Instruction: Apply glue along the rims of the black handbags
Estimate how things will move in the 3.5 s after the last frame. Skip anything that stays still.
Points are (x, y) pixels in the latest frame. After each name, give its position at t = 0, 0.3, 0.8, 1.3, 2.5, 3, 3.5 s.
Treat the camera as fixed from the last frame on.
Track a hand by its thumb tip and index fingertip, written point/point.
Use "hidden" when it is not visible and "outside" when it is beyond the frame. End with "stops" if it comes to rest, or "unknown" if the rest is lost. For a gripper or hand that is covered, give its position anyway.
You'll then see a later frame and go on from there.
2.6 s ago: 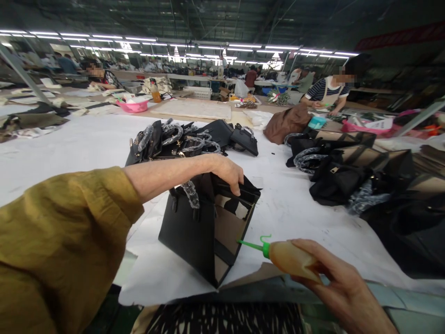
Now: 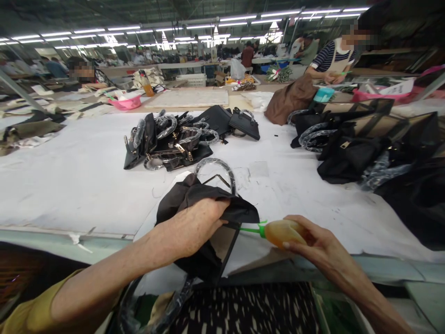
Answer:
glue bottle with green nozzle: (282, 234) (282, 233) (281, 241) (282, 259) (291, 299) (289, 306) (288, 292)
right hand: (283, 239)/(281, 224) (282, 239)/(281, 224) (282, 247)/(281, 232) (284, 268)/(278, 248) (294, 301)/(280, 283) (294, 302)/(274, 285) (292, 311)/(289, 272)

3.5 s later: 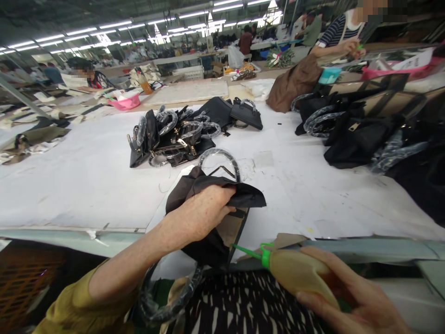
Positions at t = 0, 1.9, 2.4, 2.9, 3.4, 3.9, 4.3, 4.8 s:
black handbag with tan interior: (211, 218) (201, 173) (254, 166) (229, 184) (209, 180) (203, 180) (203, 180) (209, 167)
glue bottle with green nozzle: (298, 274) hidden outside (339, 115) (271, 110) (285, 112) (284, 113) (287, 111)
left hand: (232, 208)/(232, 204) (213, 158)/(215, 153) (240, 202)/(247, 212) (231, 216)/(228, 221) (188, 222)/(202, 225) (172, 202)/(170, 192) (184, 169)/(181, 168) (192, 147)/(204, 145)

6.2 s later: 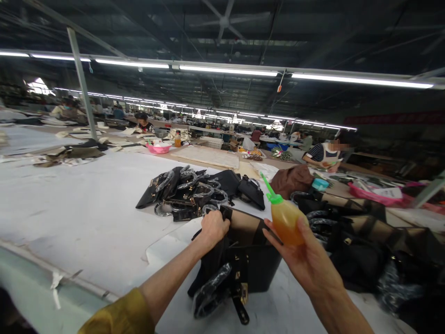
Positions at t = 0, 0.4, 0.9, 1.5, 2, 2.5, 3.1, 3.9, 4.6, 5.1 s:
black handbag with tan interior: (240, 255) (240, 259) (239, 265) (242, 264) (236, 251) (205, 272) (201, 287) (203, 287) (205, 289) (215, 275)
glue bottle with green nozzle: (287, 221) (292, 220) (279, 219) (280, 220) (299, 225) (342, 296) (313, 275) (309, 287) (306, 294) (314, 286)
left hand: (224, 221)/(220, 221) (213, 218)/(220, 220) (223, 227)/(229, 227) (234, 230)/(232, 227) (238, 214)/(228, 213) (234, 239)/(230, 232) (237, 248)/(230, 240) (238, 249)/(231, 241) (239, 249)/(232, 241) (240, 241)/(237, 235)
right hand: (299, 215)/(286, 208) (306, 214)/(290, 206) (292, 213)/(279, 206) (292, 212)/(279, 206) (312, 220)/(292, 216) (346, 302)/(338, 275) (317, 285)/(320, 265) (323, 304)/(315, 275) (329, 317)/(315, 283) (321, 300)/(320, 280)

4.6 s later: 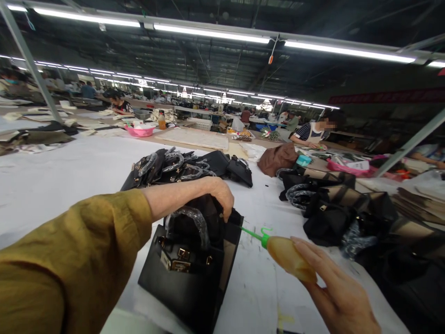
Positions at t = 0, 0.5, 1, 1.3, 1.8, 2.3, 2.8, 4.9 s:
black handbag with tan interior: (193, 264) (201, 249) (201, 248) (200, 249) (202, 248) (201, 250) (193, 257) hidden
glue bottle with green nozzle: (288, 256) (295, 248) (290, 245) (287, 248) (280, 263) (273, 280) (267, 291) hidden
left hand: (227, 224)/(220, 218) (228, 217)/(225, 212) (226, 219)/(225, 214) (227, 219)/(224, 215) (226, 221)/(227, 217) (226, 229)/(224, 221) (222, 245)/(218, 232) unknown
right hand: (306, 271)/(297, 246) (301, 259)/(301, 243) (300, 254)/(296, 238) (299, 256)/(292, 240) (290, 272)/(284, 256) (279, 289)/(274, 272) (272, 300)/(267, 285) unknown

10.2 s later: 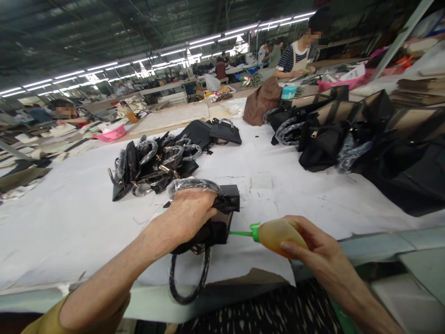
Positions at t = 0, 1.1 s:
right hand: (280, 239)/(279, 228) (267, 238)/(267, 230)

